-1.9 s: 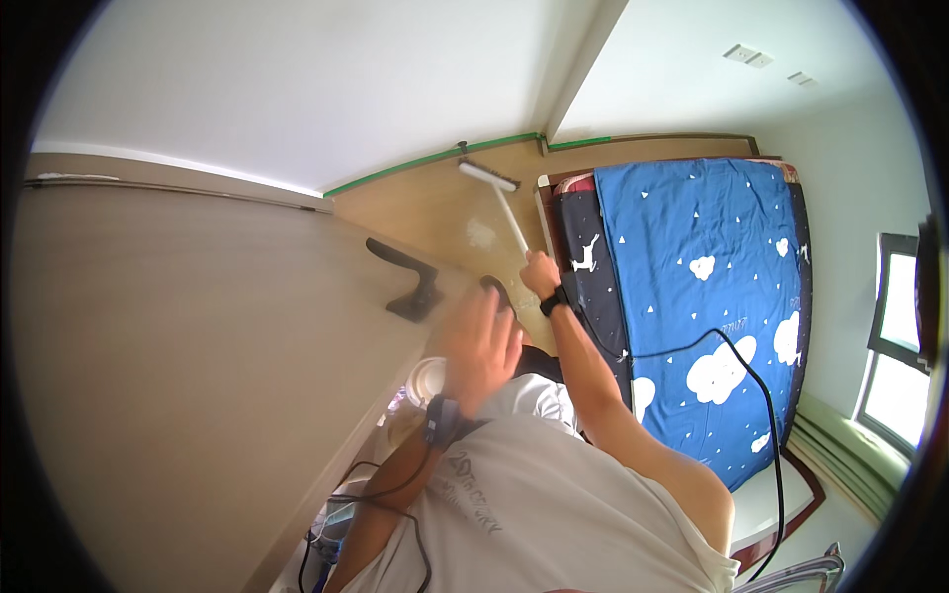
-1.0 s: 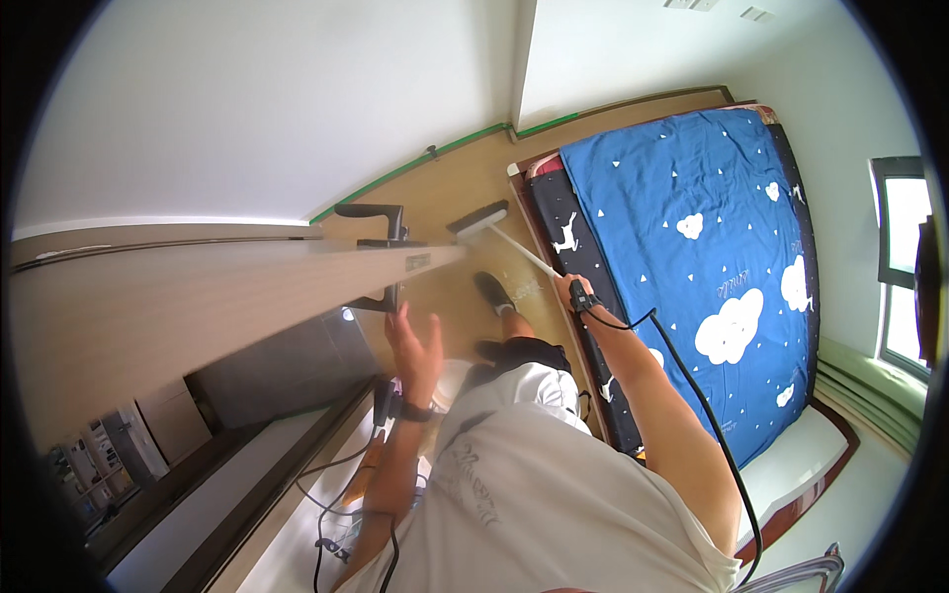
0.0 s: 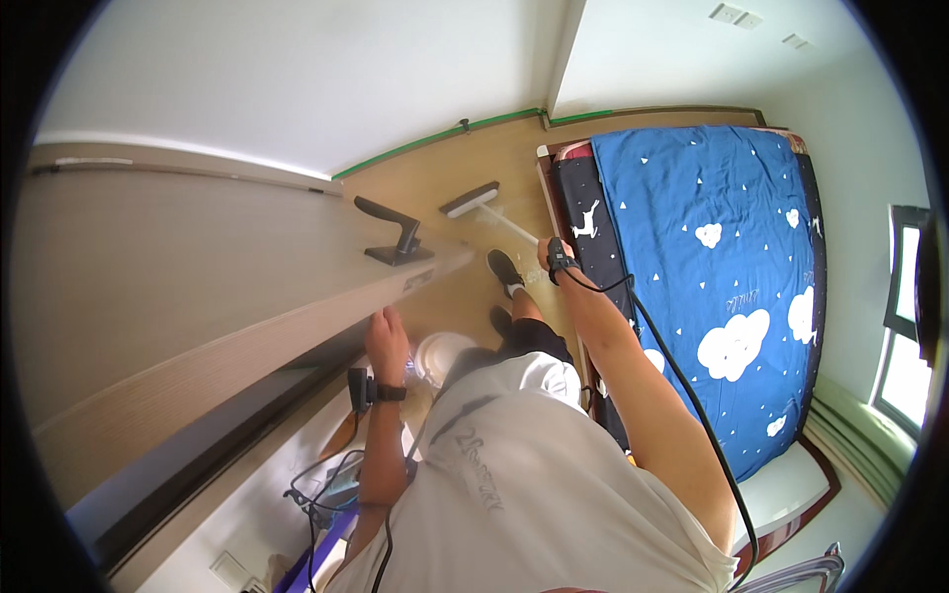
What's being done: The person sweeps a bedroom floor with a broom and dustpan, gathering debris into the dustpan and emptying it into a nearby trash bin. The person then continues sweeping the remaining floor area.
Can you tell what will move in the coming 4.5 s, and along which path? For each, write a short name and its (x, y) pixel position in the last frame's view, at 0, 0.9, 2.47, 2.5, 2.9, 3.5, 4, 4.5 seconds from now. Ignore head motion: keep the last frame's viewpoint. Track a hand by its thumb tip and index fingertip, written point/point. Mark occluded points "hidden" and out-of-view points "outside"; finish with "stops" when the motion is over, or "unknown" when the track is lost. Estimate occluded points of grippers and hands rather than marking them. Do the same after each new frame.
white broom with dark bristles: (503, 219) (513, 182) (545, 282) (544, 284) (519, 243) (494, 251) (462, 236) (351, 226)
wooden door with black handle: (208, 282) (212, 294) (280, 136) (279, 137) (247, 140) stops
left hand: (390, 305)/(384, 300) (385, 326)/(381, 323) (420, 213)/(404, 184) (419, 215)/(404, 186) (418, 281)/(404, 257) (401, 325)/(383, 309) (367, 319)/(350, 312) (325, 312)/(312, 306)
right hand: (544, 250)/(545, 254) (542, 231)/(545, 232) (562, 331)/(565, 334) (561, 334)/(565, 337) (551, 297)/(555, 302) (543, 285)/(550, 285) (522, 261)/(522, 258) (395, 218)/(399, 213)

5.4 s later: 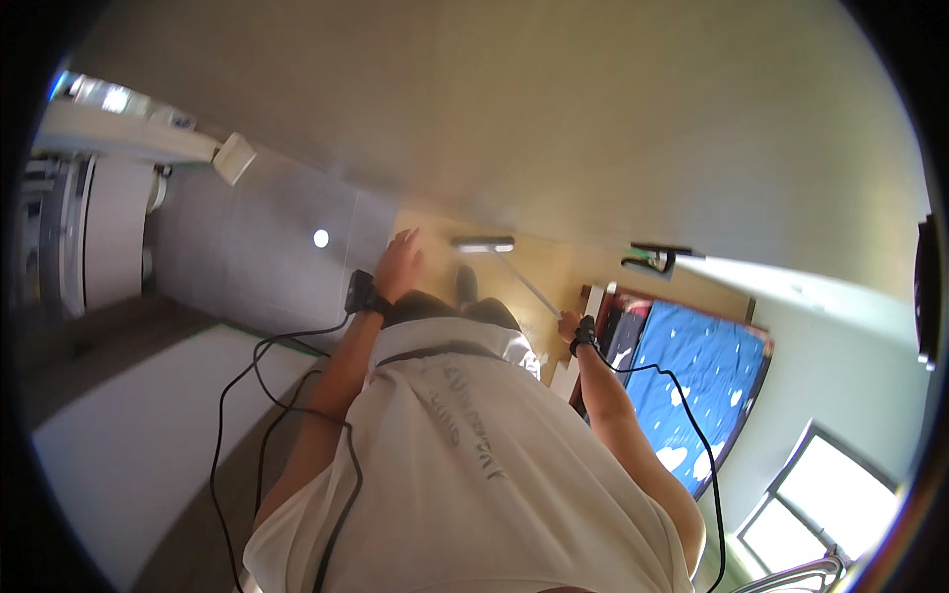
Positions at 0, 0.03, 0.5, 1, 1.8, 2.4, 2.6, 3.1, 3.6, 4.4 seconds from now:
white broom with dark bristles: (519, 274) (523, 279) (493, 303) (458, 306) (522, 402) (524, 383) (535, 357) (528, 347) (499, 347) (467, 345)
left hand: (421, 252)/(416, 229) (421, 251)/(417, 229) (398, 259)/(404, 241) (419, 296)/(432, 281) (505, 373)/(519, 365) (493, 369)/(486, 351) (501, 350)/(490, 342) (493, 334)/(496, 323) (428, 340)/(431, 327) (387, 325)/(395, 313)
right hand: (558, 328)/(564, 329) (558, 333)/(563, 335) (481, 375)/(480, 384) (448, 348)/(445, 350) (488, 418)/(483, 418) (460, 388)/(453, 382) (484, 360)/(486, 358) (476, 340)/(482, 341) (412, 349)/(424, 355) (386, 345)/(394, 348)

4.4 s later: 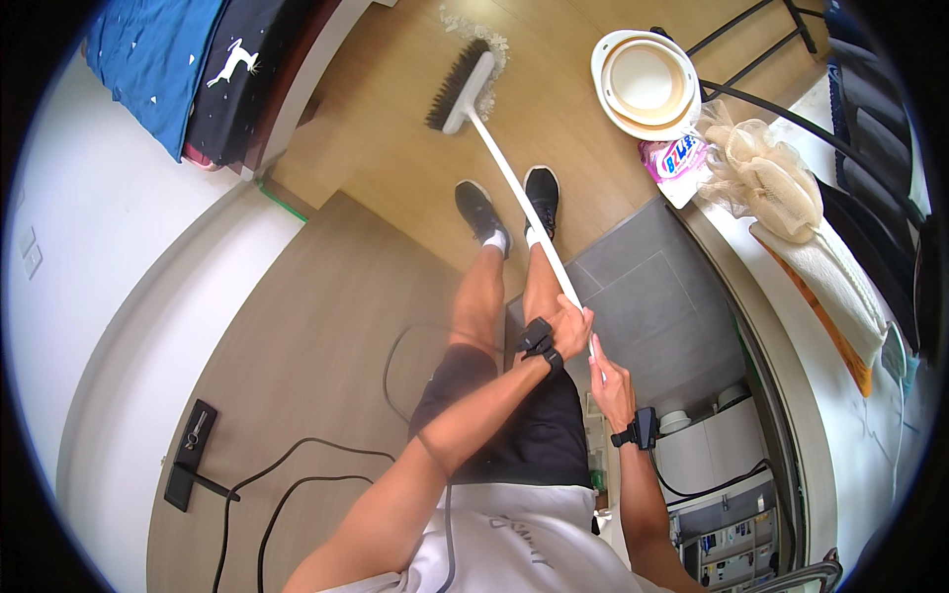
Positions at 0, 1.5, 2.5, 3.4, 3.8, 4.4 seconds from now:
white broom with dark bristles: (512, 179) (515, 72) (560, 11) outside outside outside
left hand: (585, 315)/(566, 308) (555, 149)/(526, 148) (564, 111)/(533, 98) (537, 3)/outside (541, 64)/(508, 52) unknown
right hand: (593, 359)/(594, 334) (565, 209)/(569, 184) (570, 150)/(581, 124) (519, 31)/(542, 18) (502, 72)/(527, 78) outside

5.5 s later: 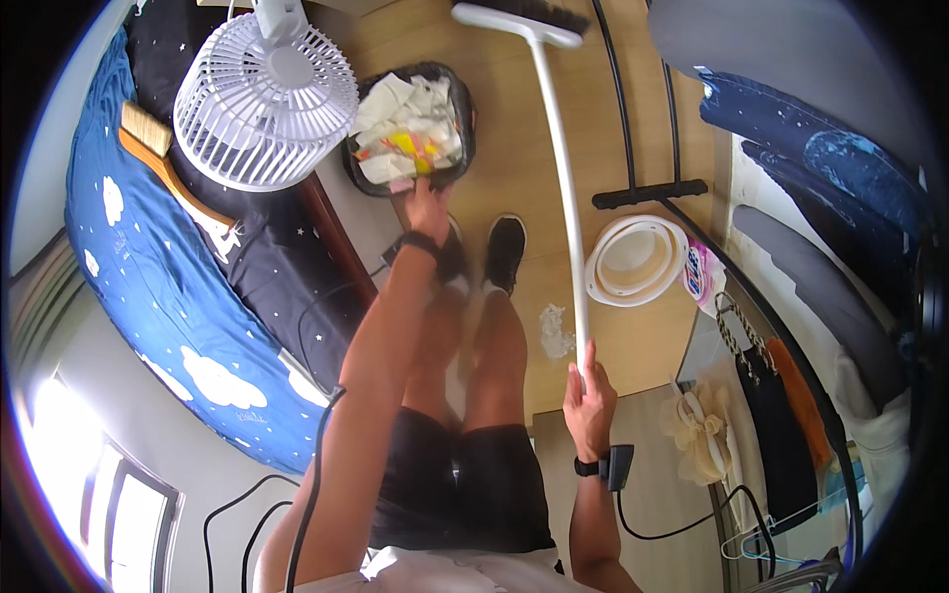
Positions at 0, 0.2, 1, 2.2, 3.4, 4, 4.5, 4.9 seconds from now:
white broom with dark bristles: (564, 170) (508, 159) (408, 133) (463, 139) (500, 138) (600, 126) (580, 230) (560, 162)
black trash bin with paper waste: (409, 129) (419, 161) (437, 186) (437, 186) (432, 175) stops
left hand: (424, 172)/(431, 170) (440, 213)/(438, 208) (345, 98)/(232, 156) (224, 168)/(218, 164) (434, 220)/(438, 228) (439, 225)/(440, 224) (442, 230)/(443, 226) (463, 223)/(466, 218)
right hand: (576, 372)/(593, 340) (559, 343)/(569, 308) (458, 258)/(464, 228) (559, 261)/(555, 234) (559, 264)/(559, 242) (636, 277)/(646, 254) (598, 391)/(608, 373) (614, 324)/(620, 296)

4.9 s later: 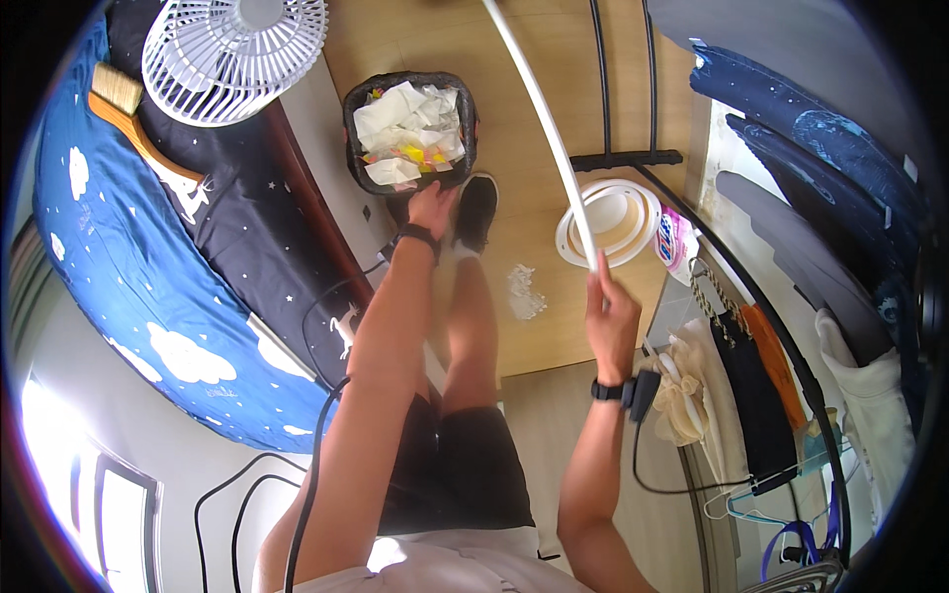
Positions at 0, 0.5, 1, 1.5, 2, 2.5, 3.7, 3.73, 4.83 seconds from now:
white broom with dark bristles: (544, 119) (536, 152) (547, 226) (536, 221) (540, 257) (513, 270) (504, 321) (505, 326) (530, 384)
black trash bin with paper waste: (411, 132) (398, 131) (369, 51) (365, 17) stops
left hand: (436, 180)/(439, 176) (411, 188)/(406, 186) (384, 98)/(381, 89) (382, 47)/(388, 47) (459, 215)/(466, 209) (495, 335)/(487, 329) (478, 319)/(461, 314) (480, 326)/(464, 321) (504, 382)/(489, 378)
right hand: (594, 280)/(600, 253) (576, 314)/(582, 292) (560, 403)/(570, 384) (541, 380)/(553, 358) (530, 426)/(543, 408) (491, 410)/(496, 392) (518, 441)/(515, 428) (517, 443)/(514, 430) (504, 455)/(503, 441)

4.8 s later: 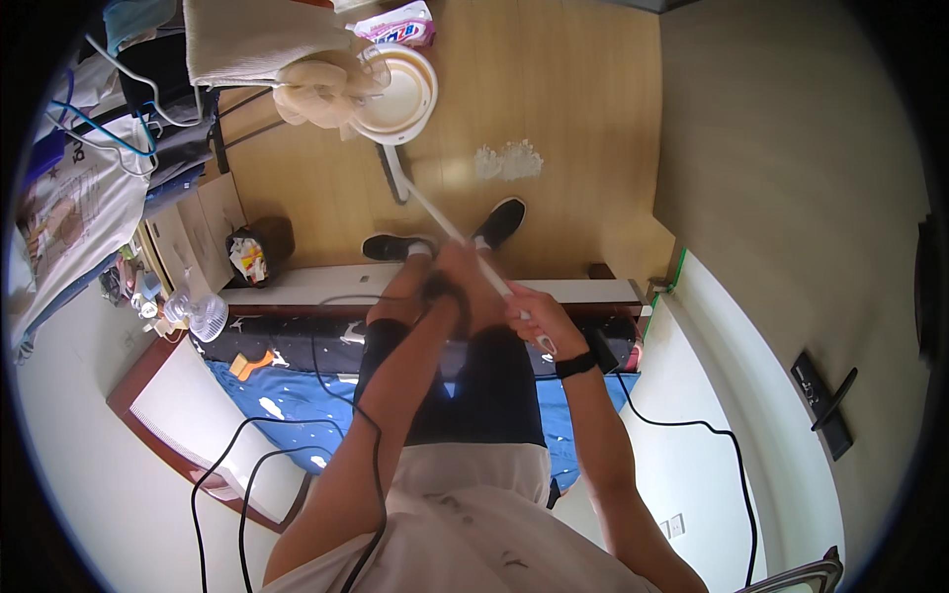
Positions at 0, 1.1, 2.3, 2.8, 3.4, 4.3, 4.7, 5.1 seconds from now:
white broom with dark bristles: (442, 222) (507, 241) (552, 201) (610, 221) (747, 17) hidden hidden hidden
left hand: (476, 240)/(467, 253) (540, 273)/(529, 283) (566, 238)/(553, 249) (614, 270)/(600, 265) (628, 39)/(616, 3) unknown
right hand: (513, 298)/(502, 286) (590, 343)/(574, 325) (600, 315)/(586, 299) (633, 363)/(626, 338) (768, 125)/(769, 129) unknown

